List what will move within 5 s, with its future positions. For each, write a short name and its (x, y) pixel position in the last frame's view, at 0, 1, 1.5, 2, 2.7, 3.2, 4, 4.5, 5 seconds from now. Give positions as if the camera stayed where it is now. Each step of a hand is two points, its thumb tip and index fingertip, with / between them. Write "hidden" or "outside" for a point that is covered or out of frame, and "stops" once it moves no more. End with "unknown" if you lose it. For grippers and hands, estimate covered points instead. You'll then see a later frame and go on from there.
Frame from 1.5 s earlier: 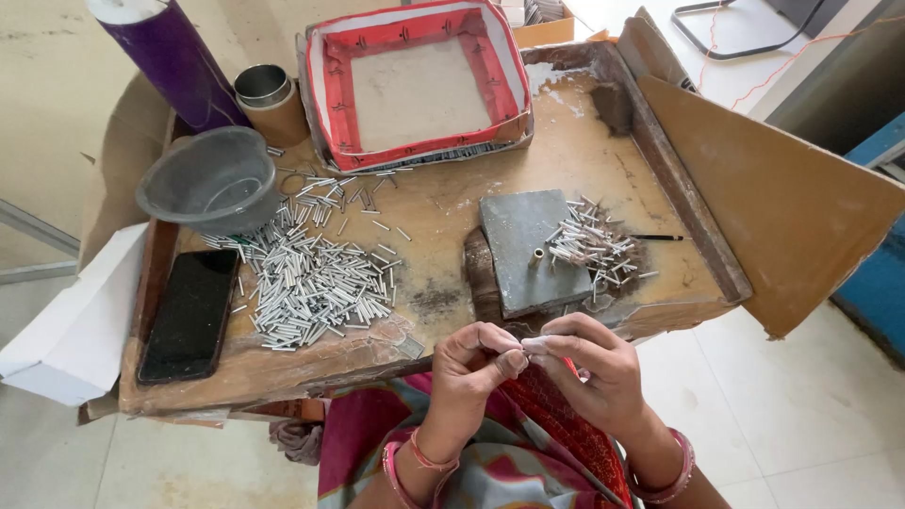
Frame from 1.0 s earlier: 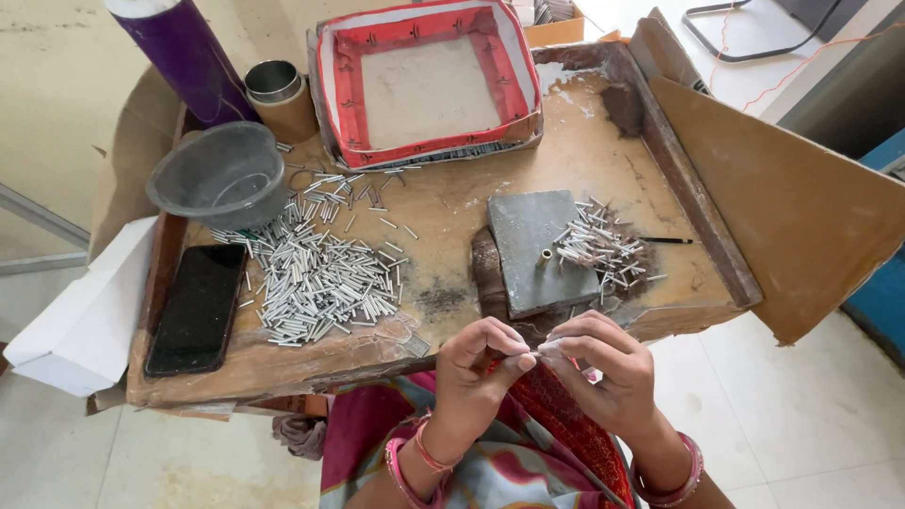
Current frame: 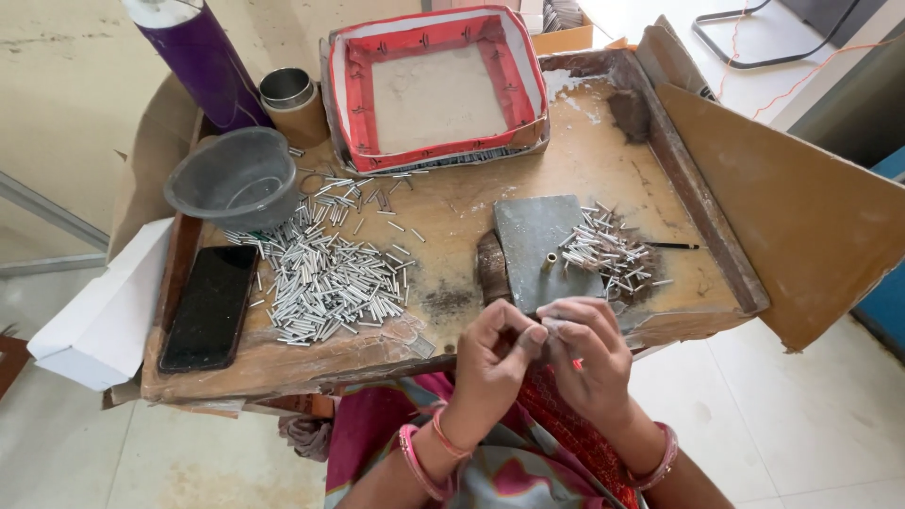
tuft of brown bristles: hidden hidden hidden (497, 280) (515, 328) (521, 339) (536, 335) (541, 342) (545, 348)
left hand: (543, 331)/(530, 340) (442, 228)/(474, 226) (477, 289)/(479, 272) (483, 290)/(483, 277) (514, 339)/(506, 339) (413, 271)/(415, 256) (526, 335)/(532, 324) (528, 360)/(539, 348) (537, 361)/(522, 356)
right hand: (547, 330)/(551, 322) (502, 295)/(498, 285) (495, 288)/(496, 279) (507, 286)/(509, 270) (522, 348)/(524, 324) (528, 346)/(526, 336) (554, 331)/(549, 331) (559, 359)/(548, 342) (567, 352)/(563, 348)

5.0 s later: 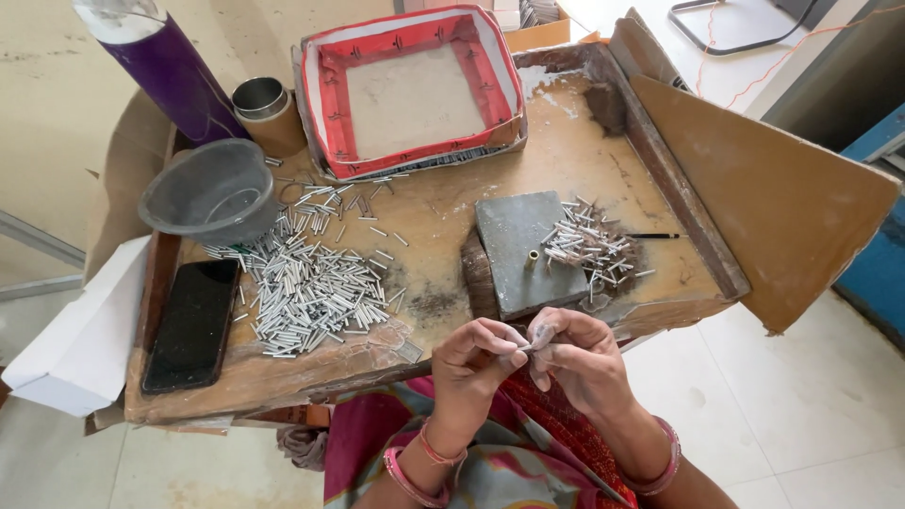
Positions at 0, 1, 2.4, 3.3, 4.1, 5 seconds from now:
tuft of brown bristles: (529, 344) (524, 340) (501, 321) hidden hidden hidden
left hand: (522, 356)/(505, 353) (527, 353)/(516, 349) (458, 322)/(447, 325) (450, 308)/(445, 300) (463, 315)/(467, 287) (477, 329)/(476, 316)
right hand: (550, 346)/(546, 343) (541, 349)/(536, 335) (518, 331)/(521, 318) (490, 327)/(485, 314) (503, 333)/(499, 314) (515, 329)/(512, 319)

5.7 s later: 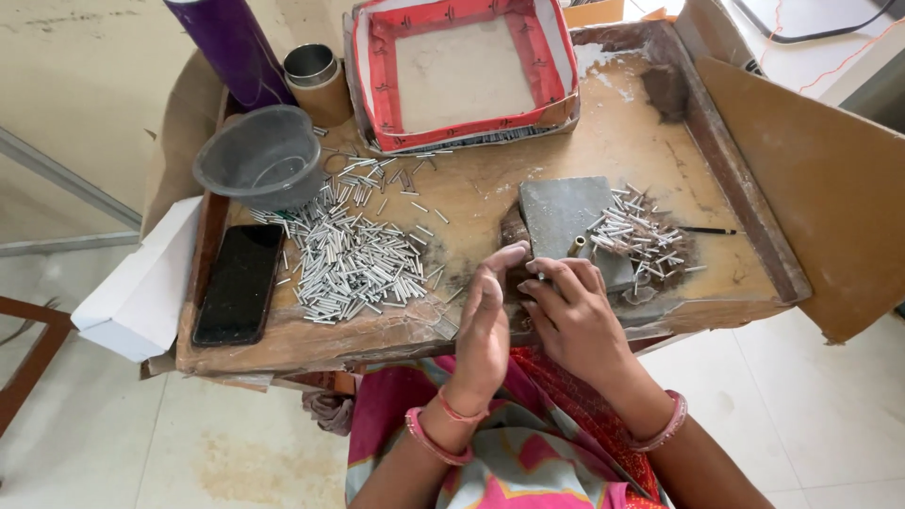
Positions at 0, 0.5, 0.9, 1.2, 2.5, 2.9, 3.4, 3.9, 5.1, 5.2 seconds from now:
tuft of brown bristles: hidden hidden hidden hidden hidden hidden (556, 326) (544, 310) (556, 320) (555, 316)
left hand: (488, 283)/(518, 254) (467, 264)/(501, 228) (483, 278)/(515, 238) (502, 273)/(504, 265) (522, 288)/(522, 279) (522, 288)/(525, 273) (547, 326)/(556, 320) (529, 308)/(525, 312) (452, 292)/(449, 284) (453, 290)/(453, 280)
right hand: (532, 305)/(528, 286) (524, 299)/(524, 284) (539, 285)/(536, 271) (524, 284)/(518, 263) (549, 338)/(550, 319) (551, 329)/(552, 319) (572, 334)/(564, 333) (599, 321)/(600, 309) (561, 323)/(565, 311) (560, 321)/(564, 313)

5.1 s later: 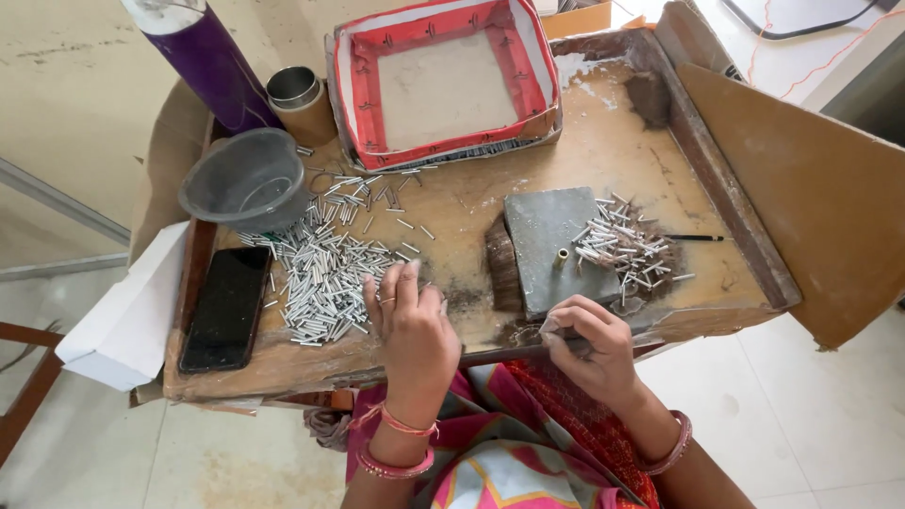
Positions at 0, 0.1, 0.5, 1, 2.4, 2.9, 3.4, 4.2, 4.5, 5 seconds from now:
small brass tube: (561, 257) (561, 257) (561, 257) (561, 257) (561, 257) (561, 257) (559, 272) hidden hidden (556, 277)
tuft of brown bristles: (544, 329) (544, 326) (543, 339) (517, 333) (538, 324) (568, 309) (568, 268) hidden hidden (568, 305)
left hand: (440, 305)/(437, 297) (441, 303)/(442, 293) (536, 343)/(535, 349) (504, 338)/(502, 336) (530, 328)/(534, 325) (559, 269)/(555, 246) (557, 284)/(550, 272) (557, 285)/(553, 272) (556, 285)/(550, 271) (562, 305)/(560, 304)
right hand: (550, 333)/(553, 320) (550, 331)/(552, 322) (551, 342)/(555, 331) (528, 347)/(529, 332) (542, 345)/(537, 335) (583, 310)/(580, 300) (582, 267)/(577, 262) (574, 290)/(566, 258) (559, 272)/(562, 254) (586, 300)/(582, 292)

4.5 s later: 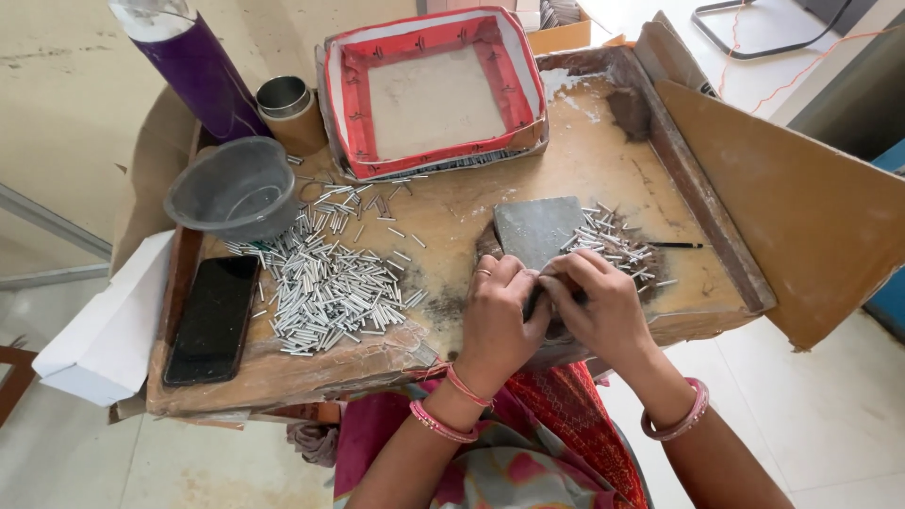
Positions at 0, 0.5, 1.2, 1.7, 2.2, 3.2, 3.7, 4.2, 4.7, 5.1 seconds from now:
tuft of brown bristles: hidden (558, 314) (535, 343) (537, 338) (555, 337) (567, 359) stops
left hand: (546, 295)/(540, 281) (553, 314)/(551, 313) (525, 344)/(521, 342) (414, 306)/(414, 298) (539, 346)/(546, 332) (553, 368)/(542, 362) stops
right hand: (549, 282)/(551, 265) (575, 310)/(572, 302) (549, 352)/(550, 341) (547, 342)/(543, 336) (572, 336)/(560, 336) (586, 363)/(582, 357) (576, 367)/(575, 359) (565, 366)/(560, 354) (574, 367)/(572, 354) (573, 365)/(577, 358)

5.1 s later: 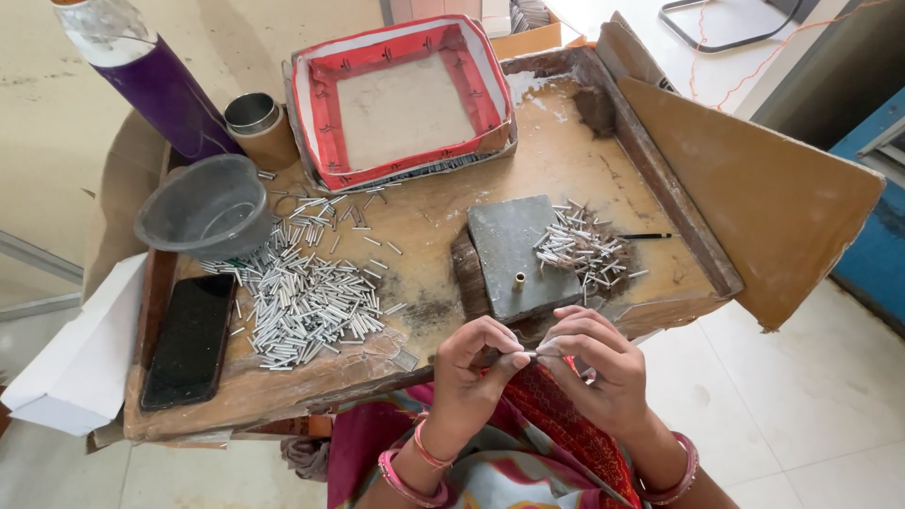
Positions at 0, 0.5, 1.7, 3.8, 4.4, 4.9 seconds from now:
white cardboard box: (79, 351) (79, 351) (79, 351) outside (451, 390) (431, 405)
tuft of brown bristles: (539, 352) (535, 362) (533, 370) hidden hidden hidden
left hand: (524, 358)/(515, 354) (531, 361)/(520, 366) (528, 372)/(512, 375) (26, 394)/outside (408, 474)/(415, 374) (456, 438)/(416, 363)
right hand: (546, 356)/(549, 349) (543, 365)/(548, 357) (538, 377)/(543, 370) (618, 294)/(622, 288) (489, 460)/(483, 340) (468, 478)/(467, 358)

